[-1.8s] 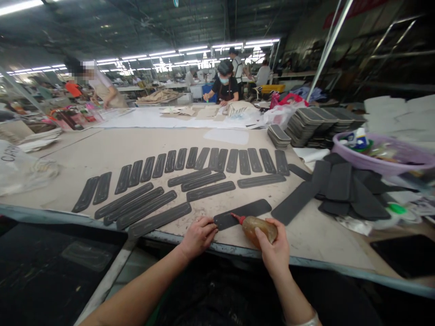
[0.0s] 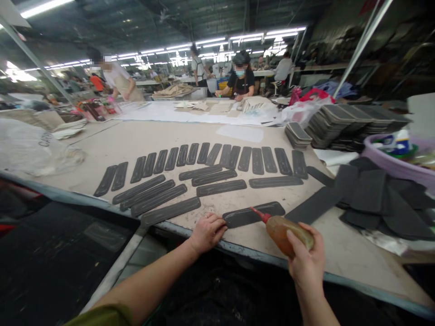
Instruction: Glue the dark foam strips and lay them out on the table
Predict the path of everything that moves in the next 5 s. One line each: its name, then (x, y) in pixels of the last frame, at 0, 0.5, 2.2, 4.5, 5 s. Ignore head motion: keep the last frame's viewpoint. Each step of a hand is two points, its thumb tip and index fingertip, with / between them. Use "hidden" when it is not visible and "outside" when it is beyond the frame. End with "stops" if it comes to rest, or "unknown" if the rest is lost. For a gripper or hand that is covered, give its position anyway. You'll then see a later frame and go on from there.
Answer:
amber glue bottle with red nozzle: (287, 234) (259, 239) (310, 229) hidden (333, 252)
dark foam strip: (254, 214) (252, 214) (254, 213) outside (69, 274)
left hand: (225, 228)/(227, 226) (225, 228)/(228, 227) (225, 226)/(227, 227) (75, 280)/(68, 275) unknown
right hand: (289, 232)/(300, 225) (260, 236)/(268, 228) (311, 225)/(326, 225) unknown

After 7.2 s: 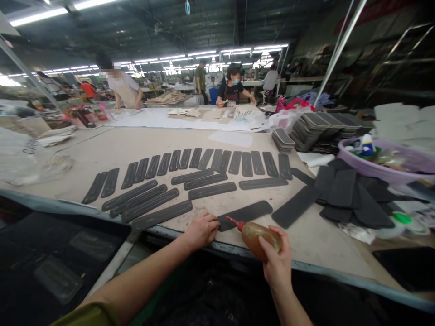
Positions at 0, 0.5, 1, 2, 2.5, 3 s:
amber glue bottle with red nozzle: (259, 239) (249, 235) (267, 228) (248, 234) (276, 236) (252, 237)
right hand: (263, 238)/(271, 229) (251, 233)/(259, 225) (267, 226)/(276, 221) (249, 232)/(256, 224) (278, 231)/(287, 227) (255, 236)/(262, 227)

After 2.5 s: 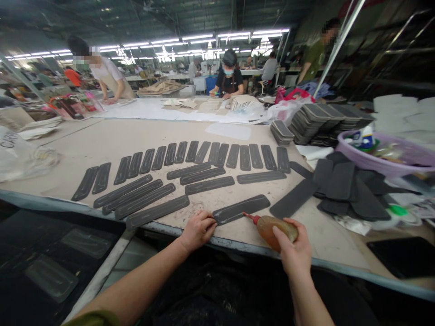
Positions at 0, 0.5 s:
amber glue bottle with red nozzle: (275, 230) (251, 232)
right hand: (277, 225)/(285, 221) (254, 231)/(261, 222)

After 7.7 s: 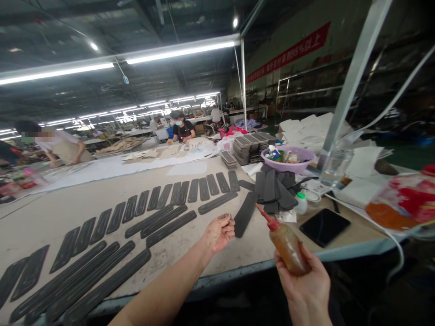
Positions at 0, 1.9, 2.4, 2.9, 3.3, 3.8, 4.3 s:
amber glue bottle with red nozzle: (287, 247) (287, 248) (275, 250) (264, 252) (237, 255) (214, 262) (225, 255)
dark foam strip: (245, 213) (259, 198) (247, 201) (226, 246) (223, 245) stops
left hand: (233, 216)/(229, 218) (263, 211)/(255, 206) (248, 207)/(245, 206) (201, 262)/(205, 245) (192, 262)/(198, 258) stops

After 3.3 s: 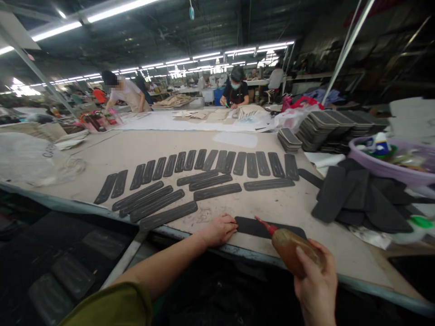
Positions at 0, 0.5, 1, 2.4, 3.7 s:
amber glue bottle with red nozzle: (295, 251) (266, 245) (278, 244) (268, 248) (323, 251)
right hand: (299, 250)/(312, 244) (266, 243)/(277, 236) (279, 243)/(289, 238) (270, 244)/(278, 239) (322, 246)/(339, 246)

